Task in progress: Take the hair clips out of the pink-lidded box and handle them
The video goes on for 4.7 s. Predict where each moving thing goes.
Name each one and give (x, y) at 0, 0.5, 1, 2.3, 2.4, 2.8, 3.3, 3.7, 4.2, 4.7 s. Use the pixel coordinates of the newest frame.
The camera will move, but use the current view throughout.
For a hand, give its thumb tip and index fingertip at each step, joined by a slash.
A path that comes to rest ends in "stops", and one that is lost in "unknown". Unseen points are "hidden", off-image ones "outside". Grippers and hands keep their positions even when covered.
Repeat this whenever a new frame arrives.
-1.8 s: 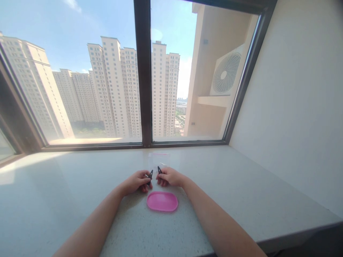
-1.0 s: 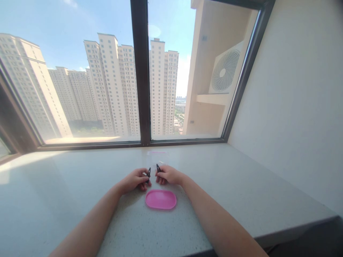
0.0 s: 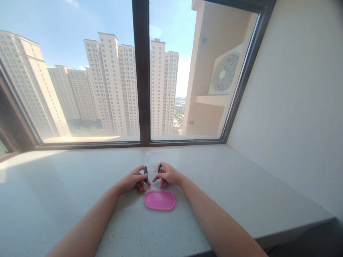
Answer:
right hand: (156, 177)/(159, 171) (156, 177)/(157, 172) (156, 176)/(156, 172) (157, 177)/(156, 171) (157, 177)/(156, 171) (157, 179)/(157, 172) (157, 180)/(156, 174) (157, 182)/(157, 175) (156, 182)/(155, 177) (156, 182)/(155, 178)

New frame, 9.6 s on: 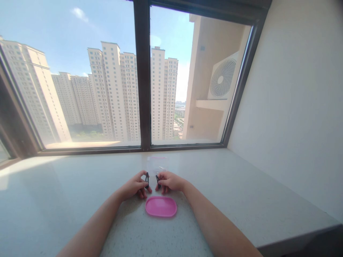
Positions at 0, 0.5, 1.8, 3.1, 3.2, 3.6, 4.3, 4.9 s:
black snap hair clip: (147, 180) (147, 180) (148, 180) (150, 182) (151, 183) (151, 184) stops
black snap hair clip: (158, 181) (157, 182) (157, 182) (157, 182) (157, 182) (155, 184) (153, 185) (154, 187)
left hand: (151, 183)/(149, 179) (151, 183)/(150, 181) (151, 185)/(150, 183) (151, 187)/(151, 187) (152, 188)/(151, 189) (152, 186)/(150, 191) (154, 186)/(153, 179) (154, 184)/(153, 183)

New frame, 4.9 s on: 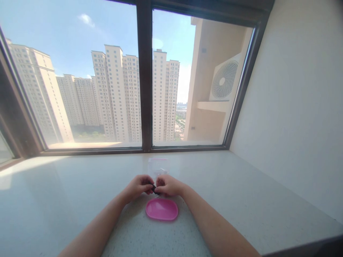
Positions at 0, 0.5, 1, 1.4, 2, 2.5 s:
black snap hair clip: (153, 188) (153, 188) (152, 186) (152, 183) stops
black snap hair clip: (154, 189) (154, 188) (154, 187) (153, 183) stops
left hand: (155, 186)/(154, 185) (154, 186)/(153, 185) (150, 187)/(151, 187) (149, 184)/(151, 184) stops
right hand: (156, 192)/(157, 189) (157, 192)/(158, 193) (155, 187)/(158, 190) (155, 184)/(153, 181) stops

